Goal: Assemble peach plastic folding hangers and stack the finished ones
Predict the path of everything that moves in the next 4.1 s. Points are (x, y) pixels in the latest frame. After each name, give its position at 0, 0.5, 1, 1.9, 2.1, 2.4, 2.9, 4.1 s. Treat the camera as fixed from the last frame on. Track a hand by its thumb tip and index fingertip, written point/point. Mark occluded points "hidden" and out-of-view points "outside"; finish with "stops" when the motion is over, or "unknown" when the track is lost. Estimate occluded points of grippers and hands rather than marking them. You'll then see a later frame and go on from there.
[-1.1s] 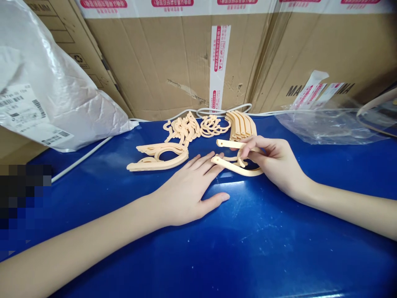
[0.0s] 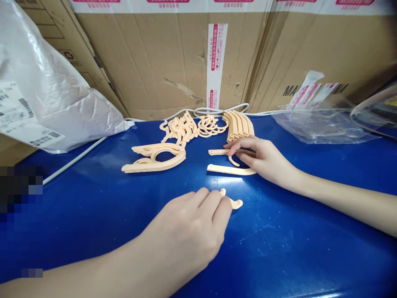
peach folding hanger body with hook: (239, 163) (238, 163) (238, 161) (242, 154) (242, 154) (241, 154) (240, 157) (239, 159)
peach hanger extension arm: (208, 173) (200, 177) (203, 172) (204, 169) (205, 169) (205, 171) (210, 182) (212, 178)
peach hanger extension arm: (228, 203) (213, 226) stops
left hand: (225, 214)/(227, 204) (212, 175)/(191, 186) (209, 170)/(192, 187) (210, 170)/(200, 178) (209, 169)/(200, 177) (211, 172)/(203, 179) (225, 190)/(205, 186) (213, 182)/(196, 189)
right hand: (238, 154)/(230, 158) (226, 182)/(224, 179) (227, 179)/(226, 174) (227, 175)/(226, 170) (227, 177)/(223, 169) (226, 180)/(221, 172) (226, 187)/(224, 180) (227, 186)/(233, 182)

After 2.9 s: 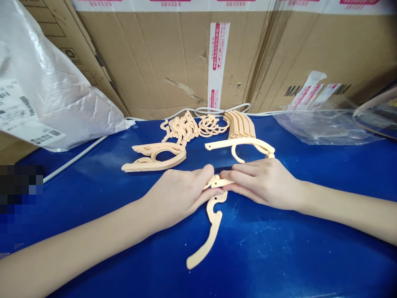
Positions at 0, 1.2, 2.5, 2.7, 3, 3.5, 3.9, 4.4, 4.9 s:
peach folding hanger body with hook: (241, 157) (240, 159) (239, 160) (239, 160) (239, 161) (239, 160) (238, 160) (236, 159) (231, 164)
peach hanger extension arm: (210, 181) (212, 178) hidden hidden hidden (205, 185) (190, 187) (169, 189) (145, 192)
left hand: (225, 190)/(205, 186) (213, 181)/(196, 189) (212, 183)/(199, 184) (211, 183)/(199, 184) (211, 182)/(198, 185) (213, 184)/(198, 185) (216, 183)/(204, 184) (209, 182)/(205, 188) (206, 178)/(202, 184)
right hand: (226, 187)/(224, 180) (227, 186)/(233, 182) (227, 185)/(233, 181) (226, 185)/(232, 181) (226, 185)/(233, 182) (226, 185)/(231, 180) (226, 186)/(230, 180) (226, 189)/(224, 178) (239, 156)/(241, 162)

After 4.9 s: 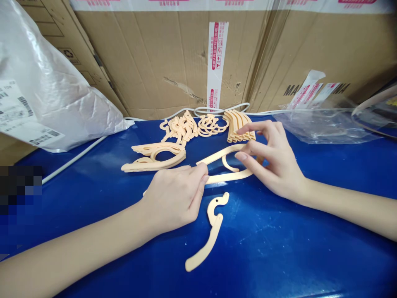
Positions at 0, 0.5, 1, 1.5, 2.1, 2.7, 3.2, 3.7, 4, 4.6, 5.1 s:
peach folding hanger body with hook: (231, 164) (236, 173) (236, 169) (233, 166) (236, 166) (235, 164) (232, 164) (227, 163) (227, 168) (222, 171) (219, 173)
peach hanger extension arm: (145, 193) (159, 184) (177, 172) (199, 185) (213, 177) (225, 170) (216, 195) (213, 176) (211, 167) (209, 159) (207, 156)
peach hanger extension arm: (213, 229) (213, 229) (213, 229) (213, 229) (213, 229) (213, 229) (213, 229) (213, 229) (213, 229) (207, 238) (261, 224)
left hand: (205, 177)/(201, 184) (229, 216)/(205, 213) (237, 244)/(218, 208) (214, 182)/(209, 167) (204, 190)/(225, 193) (211, 198)/(230, 192) (207, 197)/(228, 193) (202, 173)/(206, 178) (209, 177)/(206, 178) (212, 179)/(216, 173) (212, 177)/(216, 165)
right hand: (238, 155)/(241, 161) (232, 155)/(225, 162) (233, 157)/(223, 153) (236, 154)/(225, 150) (236, 153)/(225, 148) (236, 153)/(226, 149) (233, 154)/(229, 149) (236, 160)/(231, 152) (232, 161)/(229, 153) (228, 202)/(217, 199) (239, 212)/(237, 218)

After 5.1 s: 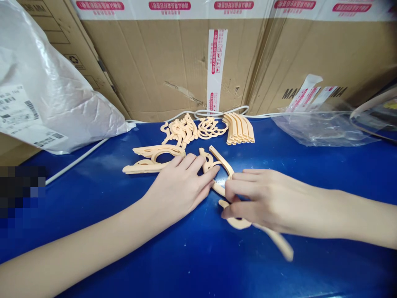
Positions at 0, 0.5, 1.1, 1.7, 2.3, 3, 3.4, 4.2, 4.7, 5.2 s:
peach folding hanger body with hook: (218, 175) (214, 178) (205, 190) (198, 192) (197, 189) (203, 175) (206, 171) (210, 175) (211, 174) (212, 173)
peach hanger extension arm: (206, 158) (204, 157) (199, 159) (208, 159) (206, 158) (199, 157) (205, 153) (216, 159) (213, 159) (211, 159)
peach hanger extension arm: (257, 225) (236, 162) (244, 159) (245, 162) (245, 164) (232, 158) (233, 163) (235, 171) (235, 169) (236, 167)
left hand: (211, 179)/(215, 167) (212, 182)/(207, 178) (198, 175)/(207, 176) (194, 171)/(208, 171) (196, 169)/(206, 171) (215, 186)/(209, 189) (214, 183)/(207, 186) (213, 183)/(215, 186) (214, 183)/(215, 183) (214, 181)/(215, 179)
right hand: (237, 213)/(235, 219) (240, 162)/(223, 160) (232, 179)/(218, 171) (231, 191)/(232, 186) (243, 168)/(250, 168) (233, 160)/(239, 169) (232, 160)/(240, 173) (228, 180)/(236, 178) (225, 178)/(238, 178) (224, 173)/(237, 179)

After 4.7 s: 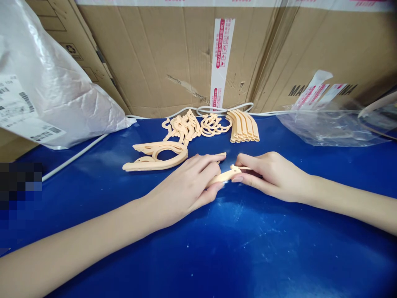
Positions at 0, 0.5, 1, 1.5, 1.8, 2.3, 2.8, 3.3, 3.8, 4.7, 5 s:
peach hanger extension arm: (243, 168) (244, 166) (245, 168) (243, 170) (242, 172) (244, 169) (246, 166) (245, 168) (246, 170) (249, 161) (247, 166)
right hand: (233, 178)/(245, 178) (232, 172)/(244, 179) (234, 173)/(248, 180) (235, 177)/(248, 176) (235, 177)/(249, 175) (234, 174)/(250, 178) (233, 172)/(251, 177) (236, 174)/(250, 176) (236, 175)/(249, 175) (234, 174)/(256, 171) (234, 172)/(253, 177)

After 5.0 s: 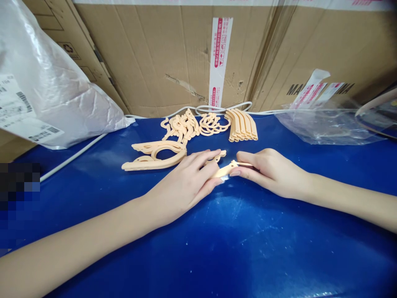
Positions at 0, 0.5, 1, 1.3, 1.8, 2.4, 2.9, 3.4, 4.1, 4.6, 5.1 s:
peach folding hanger body with hook: (219, 171) (219, 172) (219, 172) (219, 173) (219, 174) (219, 176) (219, 176) (219, 177) (220, 177) (204, 181) (208, 190)
peach hanger extension arm: (244, 164) (243, 168) (242, 170) (242, 170) (246, 171) (246, 171) (246, 172) (247, 173) (248, 175) (255, 187) (260, 205)
left hand: (220, 180)/(221, 177) (221, 181)/(220, 177) (220, 181)/(221, 177) (220, 181)/(220, 174) (220, 183)/(218, 181) (220, 184)/(219, 183) (221, 184)/(218, 184) (221, 185)/(218, 185) (222, 186)/(220, 185) (206, 175)/(214, 171) (214, 181)/(220, 171)
right hand: (231, 170)/(250, 175) (233, 174)/(247, 174) (233, 177)/(248, 171) (232, 177)/(249, 169) (233, 177)/(247, 172) (233, 181)/(247, 171) (233, 181)/(248, 174) (233, 181)/(248, 175) (233, 182)/(250, 177) (244, 202)/(261, 195) (263, 216)/(261, 219)

